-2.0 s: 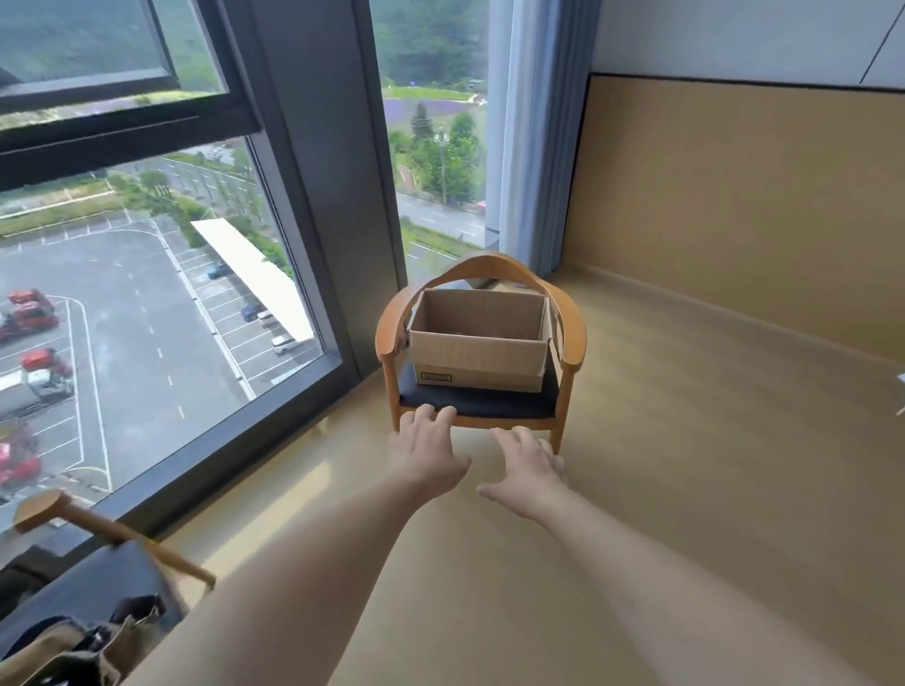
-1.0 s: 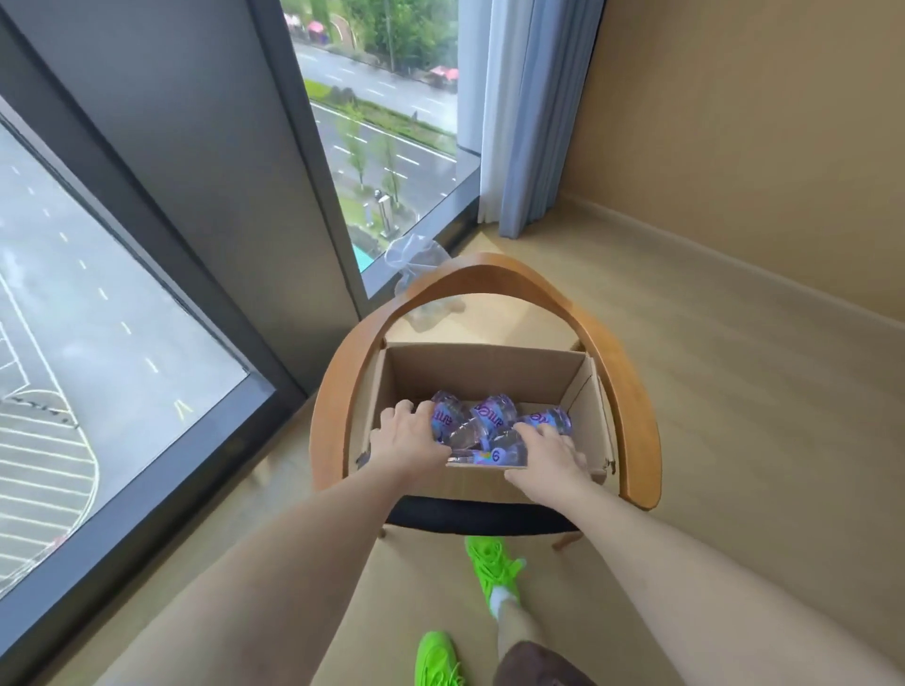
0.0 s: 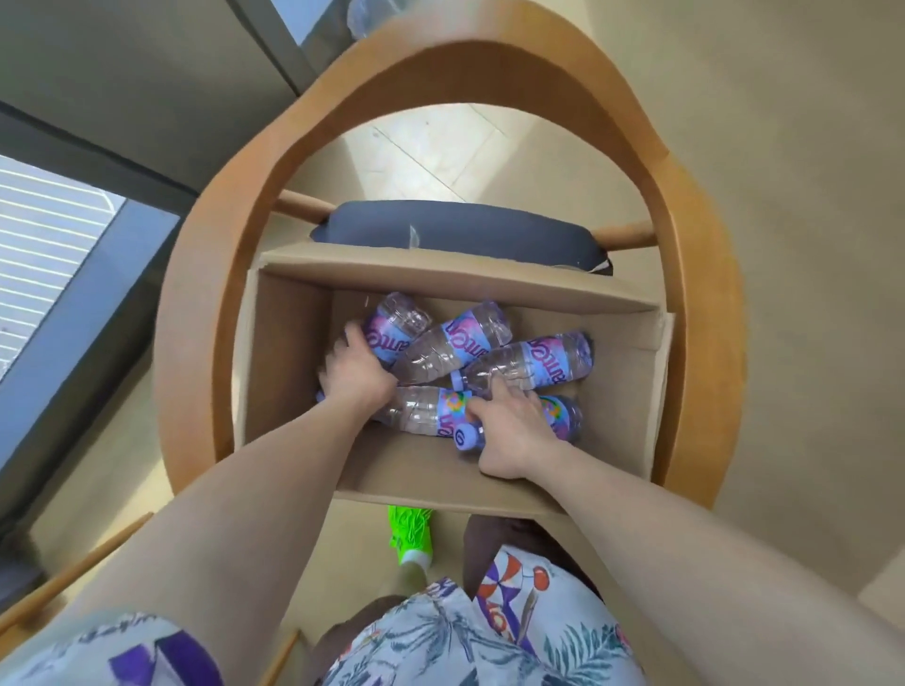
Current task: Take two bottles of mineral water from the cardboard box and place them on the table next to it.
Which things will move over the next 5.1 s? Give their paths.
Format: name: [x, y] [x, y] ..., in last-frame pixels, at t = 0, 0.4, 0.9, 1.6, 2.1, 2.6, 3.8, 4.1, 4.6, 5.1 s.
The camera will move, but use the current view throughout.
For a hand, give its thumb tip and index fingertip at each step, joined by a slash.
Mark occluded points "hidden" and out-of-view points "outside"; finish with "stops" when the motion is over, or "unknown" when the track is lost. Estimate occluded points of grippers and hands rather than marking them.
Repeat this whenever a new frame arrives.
clear water bottle with blue label: [385, 337] [375, 342] [303, 391] outside outside outside outside outside outside outside
clear water bottle with blue label: [526, 424] [520, 424] [433, 385] outside hidden outside outside outside outside outside
left hand: [389, 378]/[358, 337] [393, 382]/[352, 354] [337, 399]/[306, 396] outside outside outside outside outside outside outside
right hand: [485, 452]/[472, 425] [488, 447]/[471, 415] [427, 413]/[424, 362] outside unknown

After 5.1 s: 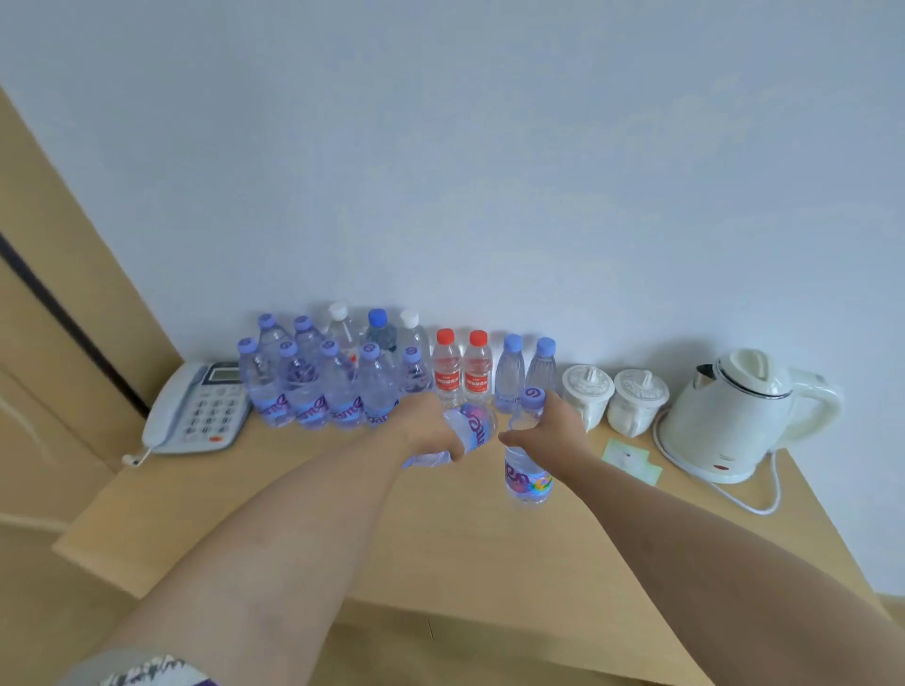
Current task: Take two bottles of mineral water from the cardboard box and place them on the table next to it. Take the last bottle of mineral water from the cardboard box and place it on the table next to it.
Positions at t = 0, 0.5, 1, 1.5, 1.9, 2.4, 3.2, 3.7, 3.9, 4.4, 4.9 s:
clear water bottle with blue label: [450, 434] [457, 393] [452, 390] [454, 391] [453, 391] [451, 391] [457, 358] hidden hidden hidden hidden
clear water bottle with blue label: [529, 450] [508, 402] [490, 384] [492, 388] [489, 387] [489, 385] [490, 410] hidden hidden hidden hidden
left hand: [460, 459]/[435, 431] [449, 403]/[456, 379] [460, 396]/[460, 372] [466, 384]/[462, 368] [462, 381]/[460, 365] [461, 379]/[461, 364] [575, 380]/[583, 353] outside outside unknown
right hand: [500, 437]/[523, 411] [491, 402]/[520, 385] [477, 379]/[502, 371] [490, 396]/[498, 372] [486, 390]/[503, 374] [498, 387]/[502, 368] [587, 426]/[621, 379] outside unknown

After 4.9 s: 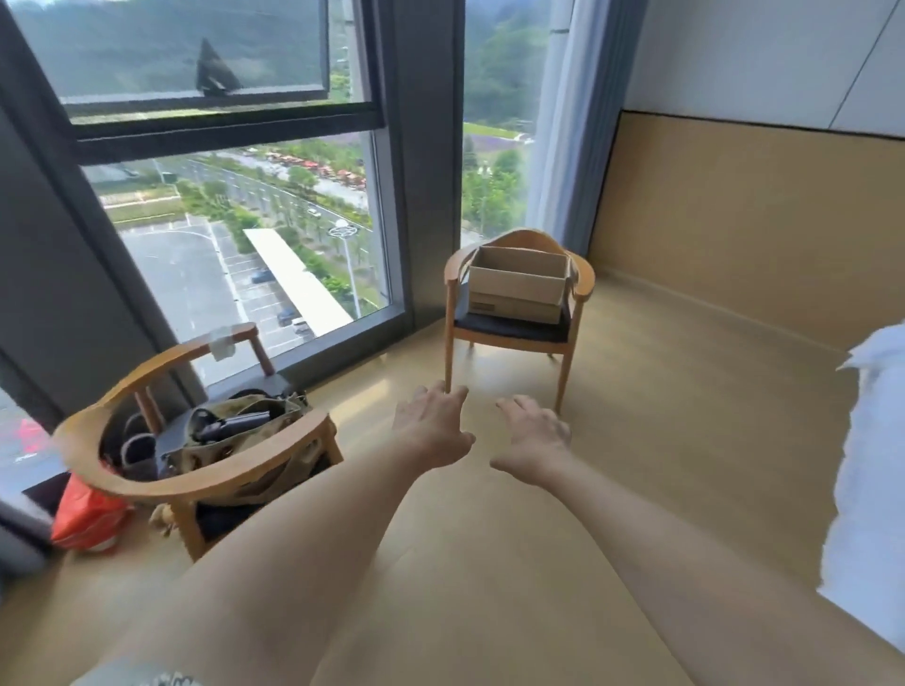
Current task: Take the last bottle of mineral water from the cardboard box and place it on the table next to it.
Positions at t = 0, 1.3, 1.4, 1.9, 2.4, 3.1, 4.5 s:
clear water bottle with blue label: hidden [518, 287] [518, 287] [518, 287] [518, 287] [516, 298] [449, 203]
clear water bottle with blue label: hidden [540, 290] [540, 290] [540, 290] [540, 290] [540, 302] [470, 214]
left hand: [473, 432]/[463, 387] [512, 251]/[510, 242] [508, 243]/[506, 234] [502, 242]/[500, 237] [508, 269]/[501, 269] [514, 300]/[507, 299] [455, 204]/[440, 208]
right hand: [484, 459]/[494, 400] [522, 266]/[528, 250] [521, 255]/[527, 241] [525, 252]/[533, 246] [527, 277]/[531, 275] [539, 304]/[537, 302] [462, 219]/[467, 215]

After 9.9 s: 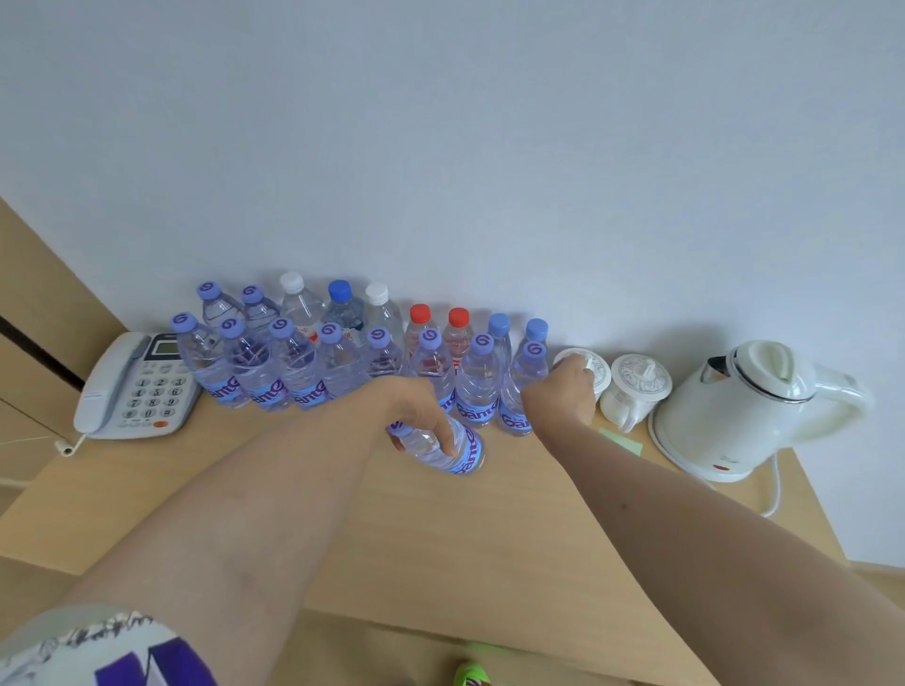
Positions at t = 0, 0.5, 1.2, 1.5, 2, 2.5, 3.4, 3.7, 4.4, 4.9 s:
clear water bottle with blue label: [440, 444] [357, 440] [162, 406] [137, 397] [141, 405] [147, 434] hidden hidden hidden hidden
left hand: [456, 448]/[425, 429] [367, 434]/[345, 407] [189, 398]/[189, 369] [170, 394]/[179, 361] [181, 402]/[176, 374] [234, 379]/[254, 343] unknown
right hand: [539, 396]/[554, 376] [396, 405]/[396, 396] [242, 388]/[257, 369] [223, 384]/[238, 364] [231, 391]/[250, 385] [271, 414]/[297, 390] unknown

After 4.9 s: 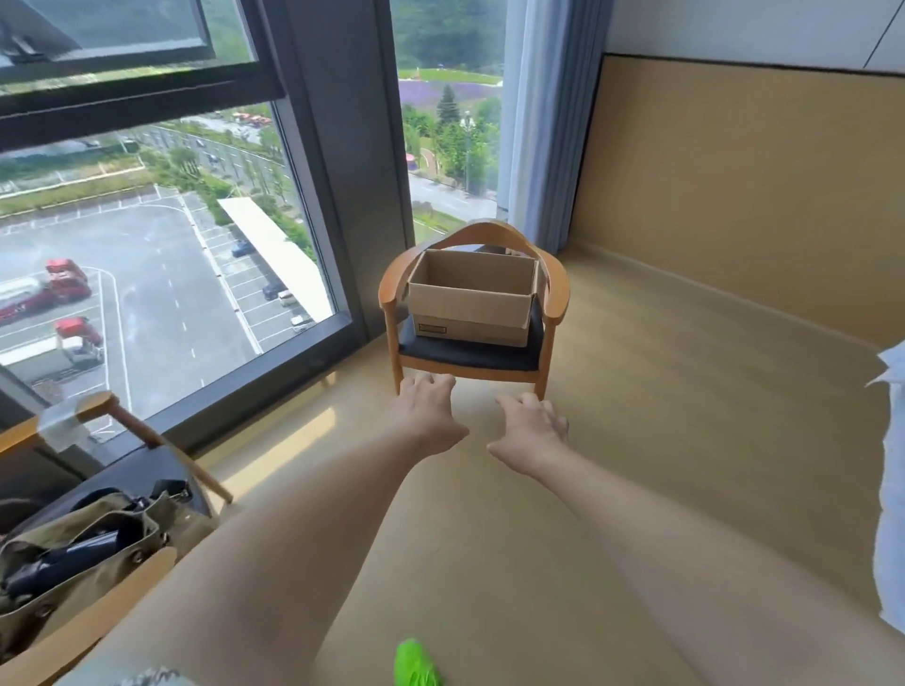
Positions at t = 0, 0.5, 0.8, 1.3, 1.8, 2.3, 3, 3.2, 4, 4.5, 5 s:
clear water bottle with blue label: hidden hidden hidden [467, 319] [467, 319] [464, 321] [417, 241] [365, 232] [97, 537] hidden hidden
left hand: [465, 425]/[451, 382] [449, 283]/[444, 263] [446, 273]/[445, 255] [461, 264]/[456, 254] [458, 299]/[451, 297] [453, 297]/[444, 300] [391, 233]/[380, 229] [341, 233]/[323, 226] [79, 611]/outside unknown
right hand: [491, 441]/[495, 402] [474, 293]/[482, 271] [472, 274]/[481, 259] [488, 272]/[492, 262] [469, 313]/[474, 312] [466, 326]/[473, 321] [415, 251]/[422, 239] [365, 245]/[368, 229] [144, 556]/[80, 530] outside unknown

